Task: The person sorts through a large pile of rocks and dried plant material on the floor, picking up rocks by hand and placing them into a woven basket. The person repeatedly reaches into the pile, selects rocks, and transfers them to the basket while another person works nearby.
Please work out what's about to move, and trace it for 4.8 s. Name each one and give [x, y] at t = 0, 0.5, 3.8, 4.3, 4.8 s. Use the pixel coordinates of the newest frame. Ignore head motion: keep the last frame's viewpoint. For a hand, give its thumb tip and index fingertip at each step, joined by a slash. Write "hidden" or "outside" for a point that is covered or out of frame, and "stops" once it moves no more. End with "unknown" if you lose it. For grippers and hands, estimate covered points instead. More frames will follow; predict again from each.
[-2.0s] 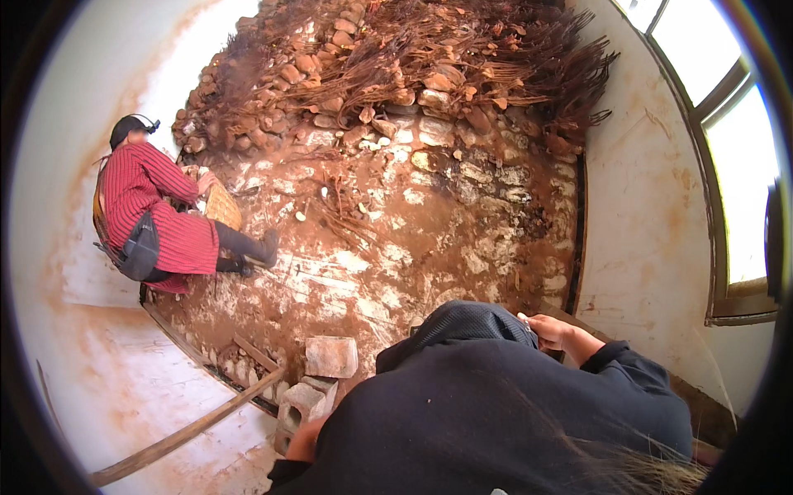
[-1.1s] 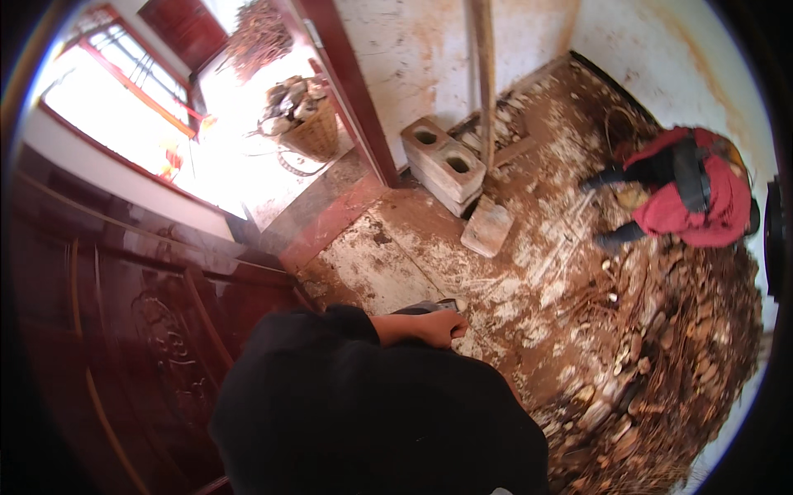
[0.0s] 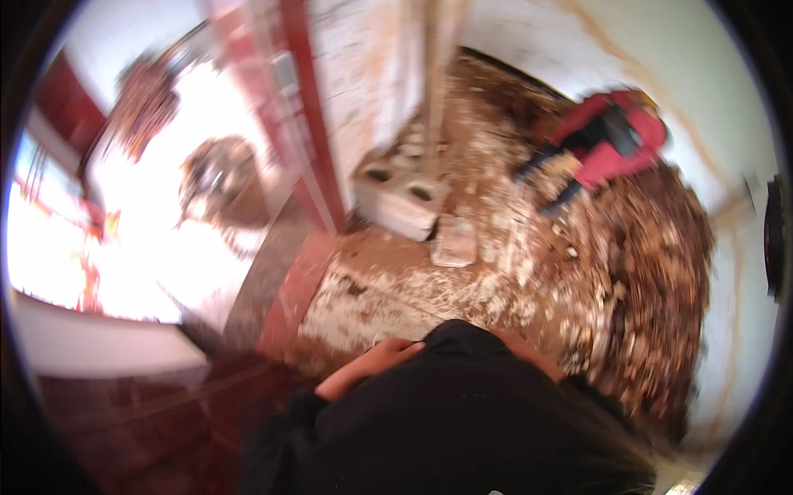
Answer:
left hand: [425, 343]/[419, 355] [382, 322]/[372, 328] [583, 360]/[573, 357] [590, 349]/[582, 344] [607, 322]/[601, 316]
right hand: [488, 335]/[481, 335] [477, 352]/[468, 363] unknown

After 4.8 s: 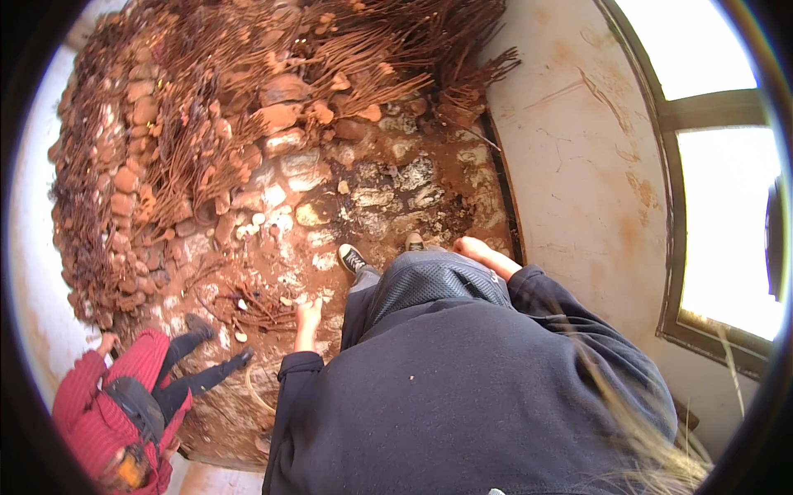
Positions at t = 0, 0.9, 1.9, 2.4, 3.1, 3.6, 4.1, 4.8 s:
brown mushroom substrate log: [451, 129] [453, 121] [491, 141] [474, 122] [445, 147] [416, 173] [332, 161] [323, 132]
long forked mushroom stalk with pale cap: [481, 136] [460, 134] [522, 134] [530, 103] [520, 156] [517, 109] [450, 24] [427, 59]
left hand: [318, 297]/[317, 306] [337, 327]/[340, 337] [334, 307]/[336, 317] [350, 291]/[349, 301] [352, 295]/[353, 302] [357, 242]/[357, 254] [348, 171]/[334, 169] [354, 121]/[329, 118]
right hand: [450, 256]/[455, 255] [468, 147]/[472, 151] [545, 138]/[542, 145] [560, 106]/[565, 101] [535, 126]/[539, 140] [578, 92]/[583, 99] unknown

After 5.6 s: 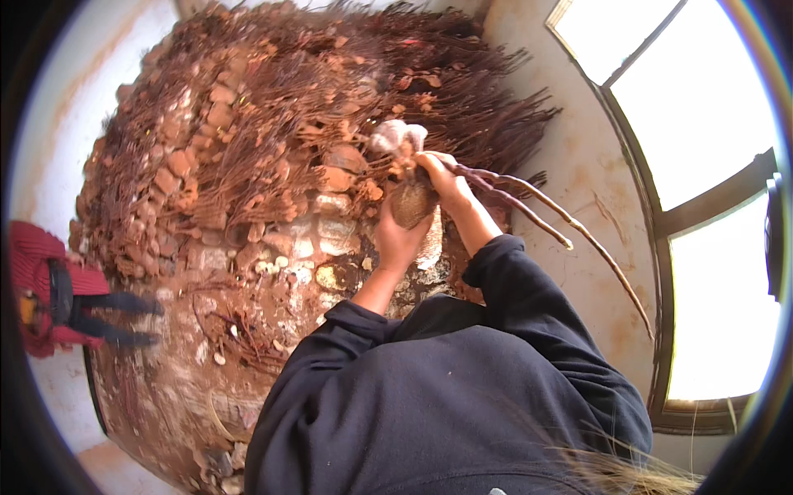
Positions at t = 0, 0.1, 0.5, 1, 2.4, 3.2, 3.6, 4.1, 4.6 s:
brown mushroom substrate log: [411, 202] [404, 209] [394, 234] [355, 244] [385, 248] [372, 246] [380, 242] [331, 306] [318, 331]
long forked mushroom stalk with pale cap: [502, 188] [507, 181] [482, 165] [454, 174] [467, 200] [463, 230] [473, 226] [525, 255] [523, 255]
left hand: [431, 213]/[401, 192] [436, 211]/[407, 190] [423, 241]/[396, 203] [384, 250]/[353, 224] [388, 266]/[369, 236] [392, 261]/[368, 248] [393, 259]/[373, 252] [313, 300]/[310, 307] [309, 324]/[306, 325]
right hand: [420, 155]/[414, 165] [434, 167]/[426, 161] [425, 171]/[429, 181] [388, 186]/[382, 189] [384, 223]/[386, 225] [396, 204]/[398, 204] [416, 194]/[418, 199] [461, 246]/[463, 251] [464, 258]/[468, 259]

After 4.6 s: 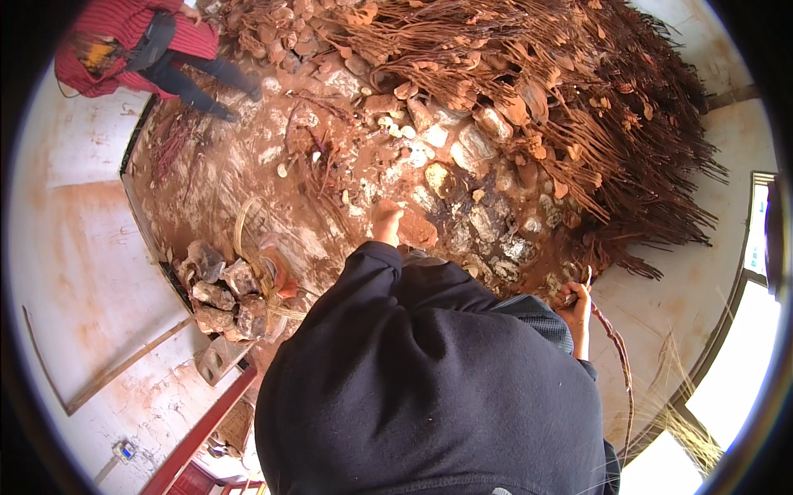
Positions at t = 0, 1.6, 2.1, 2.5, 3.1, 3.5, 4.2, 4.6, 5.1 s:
brown mushroom substrate log: [409, 226] [348, 133] stops
long forked mushroom stalk with pale cap: [610, 329] [604, 214] [569, 197] [509, 168] [544, 168] [594, 182] [665, 254] [610, 245] [611, 328]
left hand: [403, 211]/[397, 209] [525, 230]/[524, 234] [517, 226]/[523, 238] [464, 226]/[475, 247] [524, 264]/[516, 252] [527, 321]/[508, 295] [549, 332]/[543, 321] [553, 356]/[549, 352] [568, 372]/[563, 370]
right hand: [574, 284]/[575, 288] [528, 265]/[521, 246] [517, 255]/[515, 241] [500, 230]/[501, 223] [536, 240]/[529, 211] [566, 237]/[568, 205] [579, 306]/[584, 294] [550, 330]/[554, 321] [549, 381]/[552, 377]

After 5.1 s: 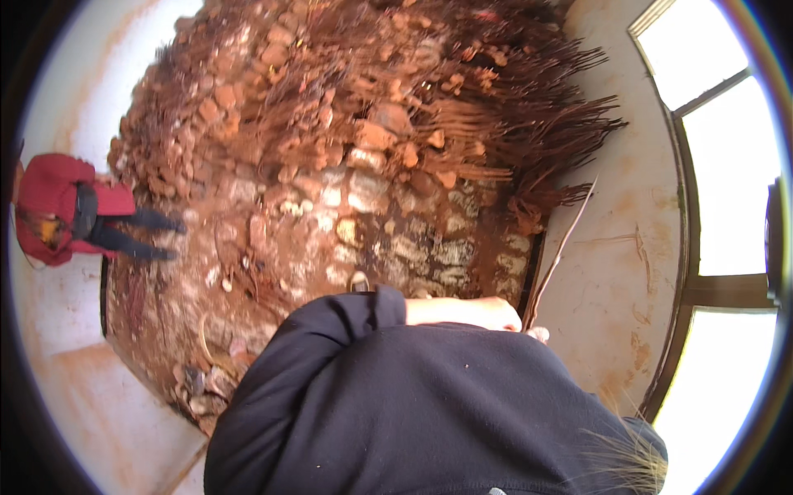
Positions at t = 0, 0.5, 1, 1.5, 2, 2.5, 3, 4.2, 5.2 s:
long forked mushroom stalk with pale cap: [553, 266] [440, 142] [395, 205] [353, 240] [326, 236] [328, 234] [327, 227] [332, 208] [306, 246]
bunch of long brown mushroom stalks: hidden [265, 289] [265, 289] [265, 289] [265, 289] [265, 289] [281, 317] [307, 206] [314, 232]
left hand: [507, 334]/[503, 335] [297, 321]/[301, 328] [267, 299]/[266, 304] [259, 276]/[244, 277] [287, 263]/[296, 267] [289, 278]/[289, 276] [248, 309]/[249, 304] [304, 259]/[304, 272] [266, 304]/[263, 303]
right hand: [518, 351]/[519, 346] [419, 231]/[417, 223] [330, 265]/[335, 259] [326, 281]/[332, 272] [302, 286]/[314, 280] [317, 286]/[316, 276] [315, 276]/[316, 266] [304, 268]/[314, 254] [285, 279]/[304, 270]

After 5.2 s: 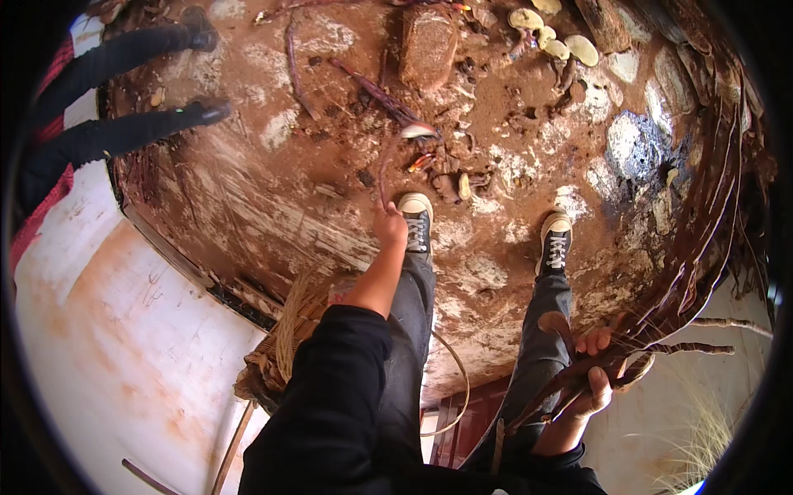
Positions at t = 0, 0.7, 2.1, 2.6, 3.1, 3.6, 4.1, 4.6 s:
long forked mushroom stalk with pale cap: [688, 340] [691, 349] [659, 347] [645, 364] [586, 438] [576, 320] [461, 203] [482, 202]
bunch of long brown mushroom stalks: [688, 254] [691, 256] [665, 254] [638, 273] [662, 340] [582, 251] [570, 196] [570, 196]
bunch of short purple mushroom stalks: [382, 99] [397, 142] [357, 5] [292, 44] [285, 42] [579, 141] [510, 148] [503, 134]
left hand: [389, 203]/[381, 196] [352, 150]/[356, 132] [308, 64]/[300, 59] [290, 101]/[277, 105] [257, 112]/[259, 92] [483, 161]/[488, 144] [447, 162]/[459, 124] [400, 188]/[402, 150]
right hand: [597, 375]/[619, 317] [579, 392]/[607, 335] [554, 355]/[588, 284] [541, 351]/[579, 305] [484, 347]/[524, 346] [474, 249]/[490, 248] [434, 185]/[439, 184] [395, 236]/[399, 235]

